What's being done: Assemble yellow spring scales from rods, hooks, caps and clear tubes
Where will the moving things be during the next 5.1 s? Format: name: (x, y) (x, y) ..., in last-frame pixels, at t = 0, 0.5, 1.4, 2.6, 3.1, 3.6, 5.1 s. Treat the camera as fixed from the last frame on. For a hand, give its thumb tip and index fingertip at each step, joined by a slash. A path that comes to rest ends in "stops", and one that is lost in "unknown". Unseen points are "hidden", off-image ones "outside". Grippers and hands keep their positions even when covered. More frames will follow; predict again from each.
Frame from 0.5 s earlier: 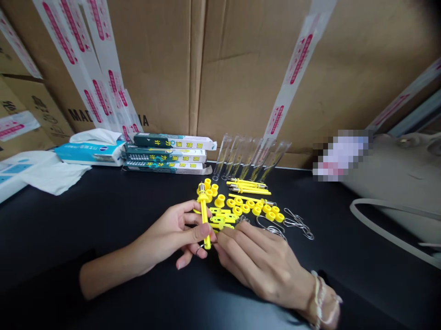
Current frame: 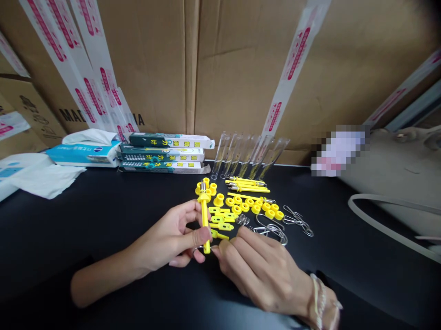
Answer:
yellow rod with spring and cap: (205, 218) (204, 219) (203, 215) (198, 211) (186, 208) (196, 217) (193, 208)
metal wire hook: (208, 248) (207, 251) (206, 247) (216, 242) (210, 244) (210, 264) (206, 254)
left hand: (226, 231)/(212, 221) (228, 232)/(211, 227) (219, 224)/(214, 215) (216, 224)/(211, 216) (207, 217)/(196, 214) (211, 227)/(205, 224) (210, 216)/(202, 211)
right hand: (220, 250)/(229, 266) (219, 255)/(229, 271) (218, 250)/(217, 253) (223, 246)/(217, 244) (223, 247)/(215, 239) (221, 238)/(219, 242) (216, 262)/(214, 242)

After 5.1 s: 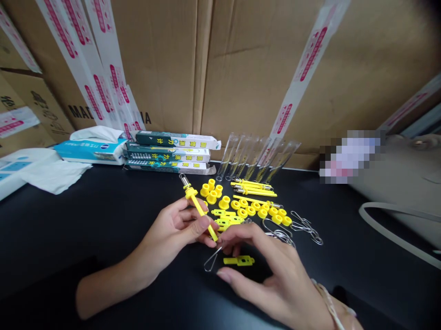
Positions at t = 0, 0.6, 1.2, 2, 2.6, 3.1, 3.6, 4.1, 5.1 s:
yellow rod with spring and cap: (200, 210) (197, 207) (203, 210) (208, 217) (207, 220) (204, 214) (213, 227) (203, 213) (200, 209)
metal wire hook: (213, 258) (222, 246) (225, 230) (230, 247) (231, 244) (223, 251) (231, 243) (224, 242) (219, 249)
left hand: (218, 219)/(208, 213) (218, 214)/(206, 213) (221, 220)/(213, 214) (232, 236)/(216, 223) (230, 234)/(216, 225) (225, 226)/(214, 219) (236, 243)/(225, 228) (224, 223)/(214, 217) (222, 218)/(211, 209)
right hand: (223, 267)/(222, 246) (228, 232)/(223, 224) (235, 224)/(244, 231) (226, 248)/(234, 226) (233, 247)/(227, 233) (232, 251)/(220, 235) (233, 232)/(241, 222) (236, 226)/(249, 220) (228, 247)/(227, 233)

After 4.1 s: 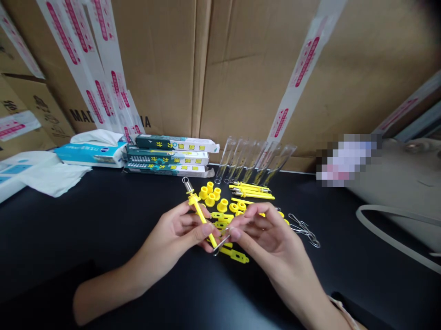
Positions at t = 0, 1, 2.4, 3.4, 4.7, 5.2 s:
yellow rod with spring and cap: (201, 215) (198, 211) (196, 210) (206, 219) (208, 229) (204, 220)
metal wire hook: (221, 245) (216, 252) (220, 241) (206, 251) (208, 264) (211, 251)
left hand: (221, 226)/(212, 219) (219, 220)/(209, 212) (215, 218)/(204, 209) (225, 231)/(212, 225) (226, 240)/(212, 239) (220, 227)/(214, 225)
right hand: (233, 229)/(245, 223) (226, 250)/(224, 236) (225, 247)/(225, 235) (226, 261)/(217, 253) (219, 272)/(224, 277) (226, 261)/(222, 264)

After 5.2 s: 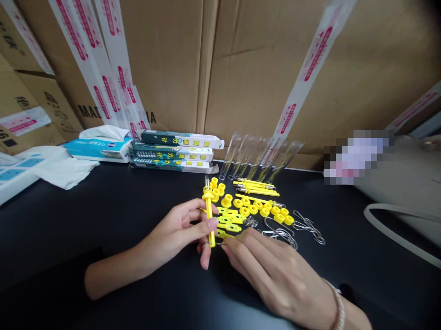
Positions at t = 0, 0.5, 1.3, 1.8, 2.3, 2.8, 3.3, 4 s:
yellow rod with spring and cap: (209, 214) (211, 220) (209, 224) (204, 218) (196, 213) (193, 211) (193, 203) (201, 212)
metal wire hook: (216, 244) (211, 249) (211, 256) (217, 256) (219, 248) (226, 242) (230, 233) (209, 245)
left hand: (225, 220)/(218, 219) (232, 227)/(215, 228) (230, 230)/(213, 230) (229, 229)/(211, 225) (224, 227)/(205, 219) (218, 220)/(203, 213) (214, 212)/(202, 204) (218, 213)/(214, 189)
right hand: (231, 253)/(226, 256) (227, 263)/(230, 270) (230, 265)/(229, 268) (240, 252)/(224, 242) (212, 271)/(216, 256) (223, 262)/(214, 262) (232, 232)/(209, 257) (230, 238)/(221, 253)

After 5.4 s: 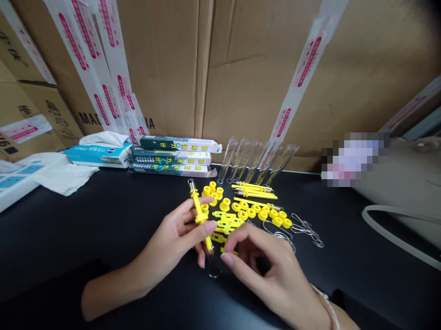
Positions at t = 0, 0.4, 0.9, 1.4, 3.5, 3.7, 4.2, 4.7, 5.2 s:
yellow rod with spring and cap: (201, 217) (207, 224) (206, 239) (202, 228) (192, 241) (185, 249) (198, 237) (196, 243) (203, 235)
metal wire hook: (212, 266) (203, 266) (188, 284) (208, 284) (170, 304) (159, 304) (153, 311) (154, 307) hidden
flat yellow hanger tab: (232, 253) (232, 253) (232, 253) (232, 253) (232, 253) (232, 253) (224, 258) (229, 247) (242, 207)
left hand: (222, 220)/(216, 200) (226, 233)/(219, 201) (214, 215)/(226, 231) (208, 205)/(217, 214) (212, 210)/(215, 214) (211, 210)/(210, 227) (218, 227)/(212, 237) (212, 222)/(205, 215) (214, 231)/(203, 231)
right hand: (224, 254)/(228, 260) (224, 244)/(226, 255) (228, 233)/(227, 243) (230, 234)/(229, 259) (297, 290)/(274, 294) (258, 264)/(240, 266) (235, 264)/(229, 260) (238, 249)/(222, 242) (242, 206)/(241, 207)

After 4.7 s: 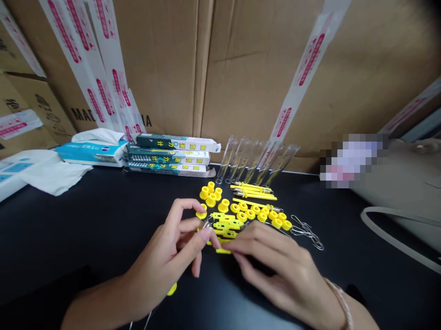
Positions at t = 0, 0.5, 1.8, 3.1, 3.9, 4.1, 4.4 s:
yellow rod with spring and cap: (193, 247) (200, 239) (193, 249) (186, 242) (182, 238) (181, 241) (181, 245)
metal wire hook: (146, 320) hidden (130, 313) (152, 316) (153, 299) stops
flat yellow hanger tab: (227, 250) (241, 209) (245, 220) (241, 222) (240, 230) (240, 228) (240, 226)
left hand: (210, 225)/(203, 217) (212, 234)/(201, 234) (210, 222)/(205, 225) (206, 231)/(210, 234) (199, 225)/(204, 232) (201, 227)/(205, 232) (201, 233)/(207, 237)
right hand: (238, 253)/(220, 247) (243, 209)/(241, 209) (246, 216)/(241, 217) (242, 218)/(237, 219) (240, 230)/(236, 231) (240, 225)/(236, 224) (239, 221)/(234, 220)

